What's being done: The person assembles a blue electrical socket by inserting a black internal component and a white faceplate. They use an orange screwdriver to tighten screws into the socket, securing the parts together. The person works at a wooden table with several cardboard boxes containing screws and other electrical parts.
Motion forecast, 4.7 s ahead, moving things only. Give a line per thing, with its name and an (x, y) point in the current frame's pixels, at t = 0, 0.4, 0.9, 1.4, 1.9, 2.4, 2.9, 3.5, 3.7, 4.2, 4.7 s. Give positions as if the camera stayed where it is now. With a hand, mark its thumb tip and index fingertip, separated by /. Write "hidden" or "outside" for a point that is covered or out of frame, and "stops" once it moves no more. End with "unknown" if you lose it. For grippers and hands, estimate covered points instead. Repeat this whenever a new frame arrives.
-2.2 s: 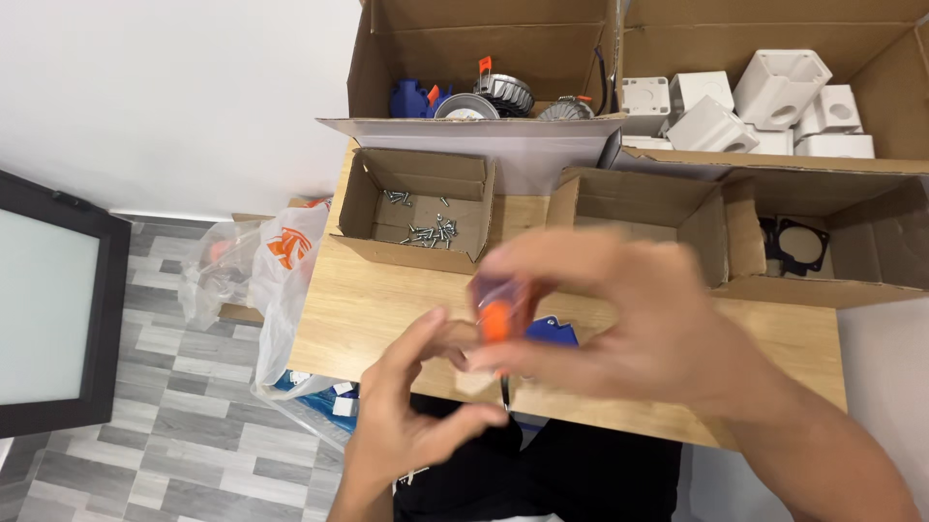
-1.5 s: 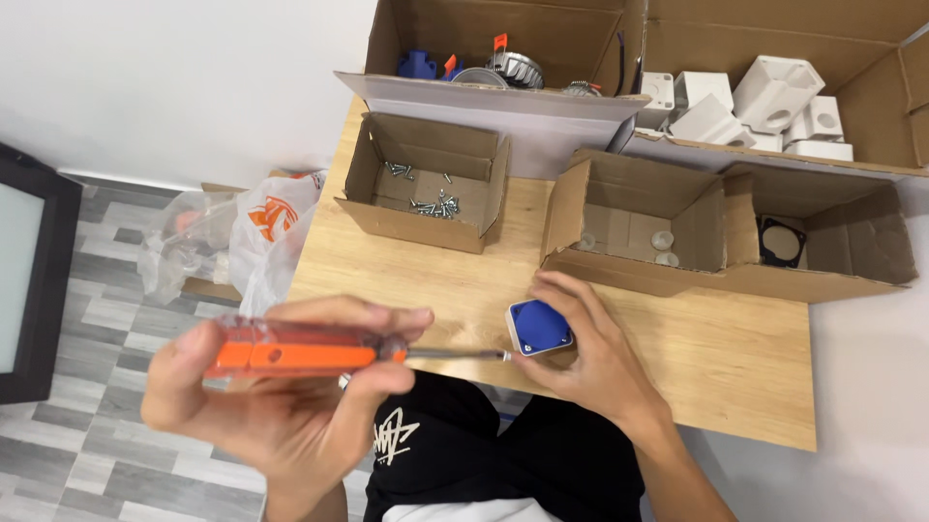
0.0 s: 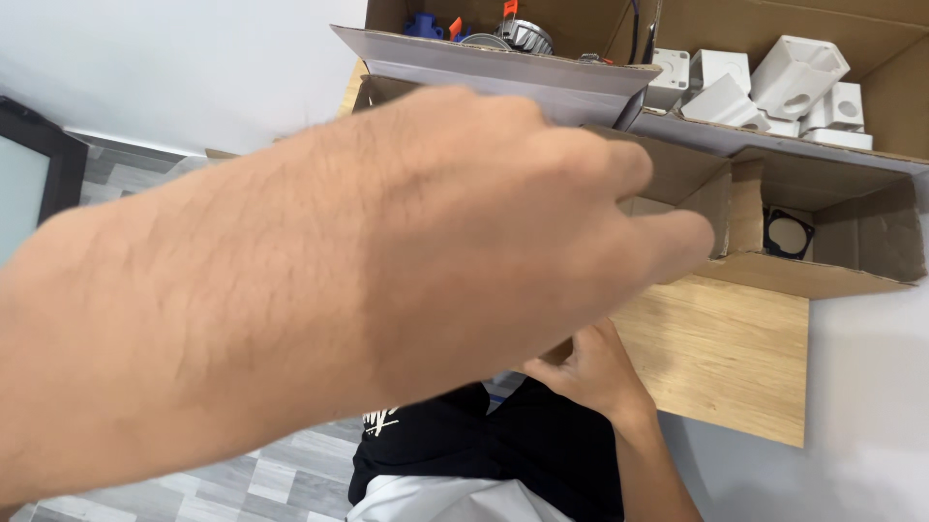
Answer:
left hand: (506, 270)/(571, 270) (528, 325)/(618, 271) (513, 263)/(571, 280) (518, 347)/(570, 291) (487, 263)/(554, 274) (616, 425)/(559, 322) (487, 264)/(537, 317) (481, 207)/(545, 247) (474, 256)/(553, 277) (594, 423)/(598, 282) (494, 262)/(577, 267)
right hand: (522, 348)/(538, 330) (525, 351)/(546, 325) (512, 352)/(539, 357) (523, 356)/(535, 314) (526, 352)/(541, 349) (523, 346)/(533, 314) (523, 345)/(531, 326) (520, 346)/(530, 297) (525, 352)/(546, 348) (520, 347)/(532, 306) (515, 345)/(530, 326)

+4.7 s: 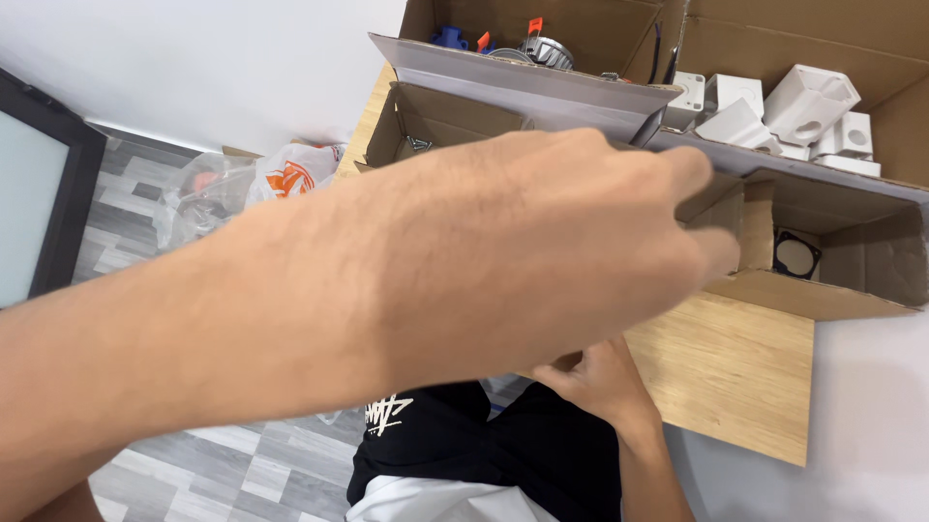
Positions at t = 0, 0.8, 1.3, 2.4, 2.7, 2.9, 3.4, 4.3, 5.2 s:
orange screwdriver: hidden hidden hidden (587, 233) (586, 258) (582, 244) (581, 255) (404, 223) (433, 280)
left hand: (528, 265)/(609, 272) (507, 262)/(597, 255) (514, 272)/(560, 322) (602, 241)/(623, 163) (554, 259)/(658, 205) (576, 291)/(637, 178) (552, 282)/(630, 202) (475, 238)/(327, 182) (419, 297)/(400, 271)
right hand: (528, 352)/(544, 334) (531, 360)/(564, 364) (517, 354)/(535, 339) (531, 347)/(540, 283) (532, 347)/(542, 294) (521, 348)/(541, 289) (529, 344)/(544, 302) (531, 333)/(558, 278) (539, 329)/(575, 270)

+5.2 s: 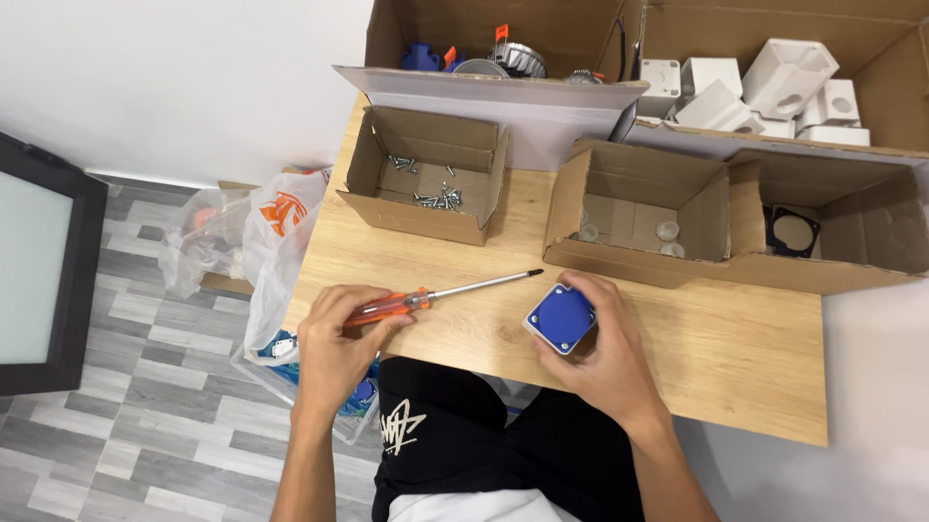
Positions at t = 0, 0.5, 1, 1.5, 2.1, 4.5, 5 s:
assembled blue and white socket: (560, 318) (546, 335) (536, 345) (300, 426) (329, 427) hidden hidden
blue socket with black core: (420, 59) (420, 59) (420, 59) hidden hidden (422, 64) outside
left hand: (414, 319)/(392, 295) (421, 299)/(401, 276) (545, 381)/(521, 301) (269, 447)/(311, 383) (305, 428)/(322, 418) unknown
right hand: (536, 338)/(565, 276) (530, 349)/(548, 313) (534, 377)/(567, 340) (525, 358)/(540, 323) (505, 347)/(511, 321) (440, 76)/(447, 63) outside

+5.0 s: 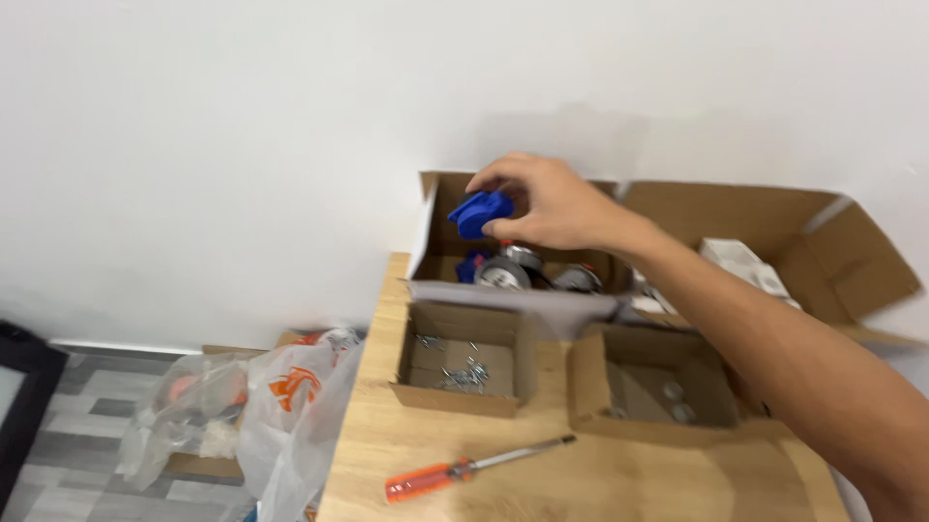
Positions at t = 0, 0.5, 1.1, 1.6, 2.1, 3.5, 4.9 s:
blue socket with black core: (480, 215) outside outside outside outside (611, 506) (608, 495)
black square gasket: hidden hidden hidden hidden hidden (670, 489) (610, 488)
right hand: (490, 231)/(472, 191) outside (768, 394)/(756, 379) (762, 386)/(735, 374) (767, 394)/(748, 389) (699, 508)/(699, 491) (643, 510)/(625, 500)

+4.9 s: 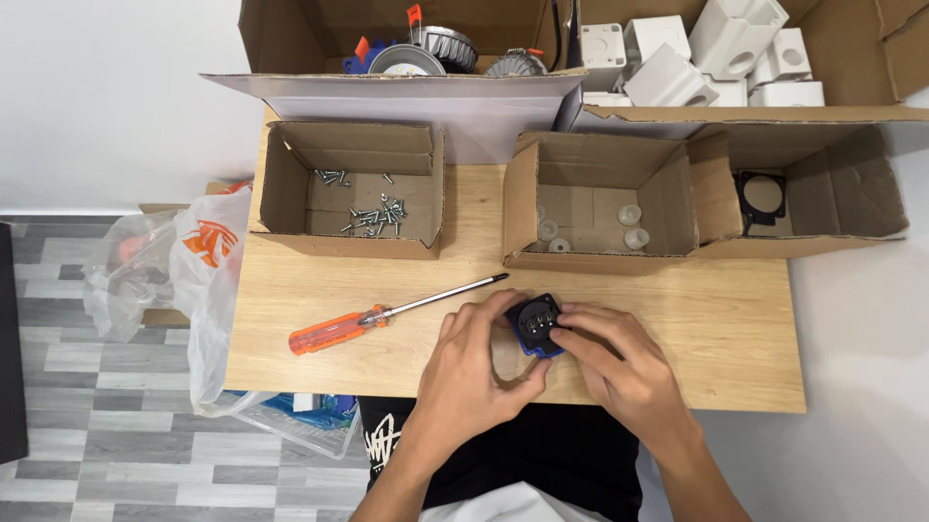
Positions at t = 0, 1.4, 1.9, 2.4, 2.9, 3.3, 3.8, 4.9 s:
blue socket with black core: (537, 326) (537, 329) (531, 331) (526, 334) (532, 333) (545, 340) (524, 358) (475, 346)
black square gasket: (539, 320) (537, 326) (531, 328) (526, 332) (532, 338) (545, 345) (525, 365) (478, 351)
left hand: (546, 364)/(520, 295) (526, 351)/(526, 344) (510, 348)/(517, 349) (525, 367)/(508, 359) (523, 365)/(521, 310) (525, 356)/(539, 328) (502, 355)/(501, 348) (503, 367)/(491, 317)
right hand: (573, 340)/(554, 332) (580, 340)/(560, 335) (568, 344)/(552, 343) (565, 352)/(550, 347) (550, 357)/(547, 311) (559, 357)/(555, 318) (547, 377)/(538, 342) (627, 170)/(620, 157)

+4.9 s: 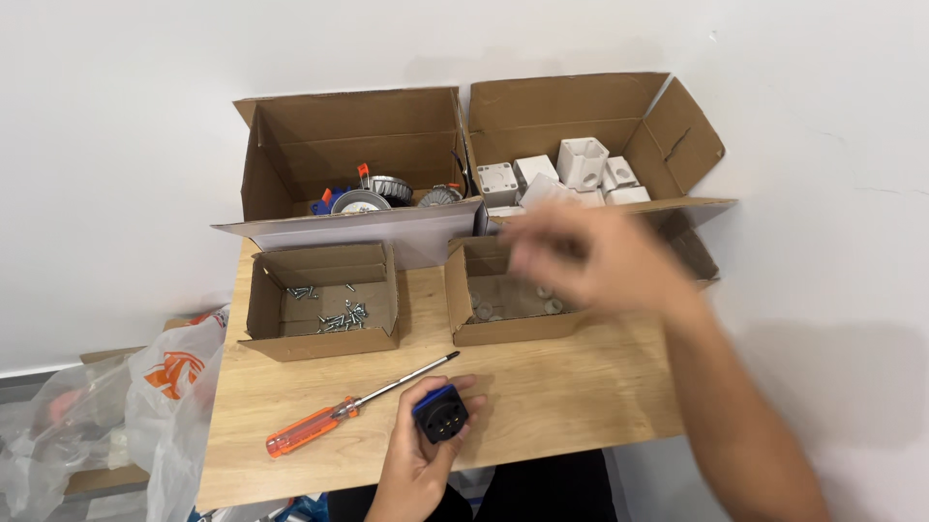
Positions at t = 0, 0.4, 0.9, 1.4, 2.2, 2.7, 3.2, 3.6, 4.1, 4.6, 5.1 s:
blue socket with black core: (440, 413) (441, 413) (427, 422) (419, 417) (465, 404) (465, 401) (462, 400) (466, 405) (467, 404) (459, 399) (458, 401)
white socket housing: (582, 162) (579, 165) (604, 229) (458, 398) (476, 391) (477, 391) (458, 410) (461, 418) (462, 418) (485, 402) (482, 402)
small translucent white plug: hidden hidden hidden hidden hidden hidden hidden hidden (526, 290) (509, 403) (497, 403)
left hand: (466, 428)/(450, 386) (460, 442)/(434, 371) (452, 456)/(416, 390) (450, 442)/(395, 389) (499, 412)/(453, 366) (495, 417)/(454, 367) (494, 424)/(462, 377) (490, 429)/(473, 383) (499, 429)/(466, 379) (496, 426)/(453, 378) (495, 428)/(450, 380)
right hand: (518, 255)/(512, 247) (574, 177)/(590, 175) (617, 270)/(628, 237) (473, 437)/(475, 397) (475, 442)/(492, 388) (481, 436)/(491, 389) (513, 398)/(504, 364) (491, 296)/(486, 299) (519, 300)/(507, 292) (504, 418)/(503, 396) (501, 419)/(495, 400)

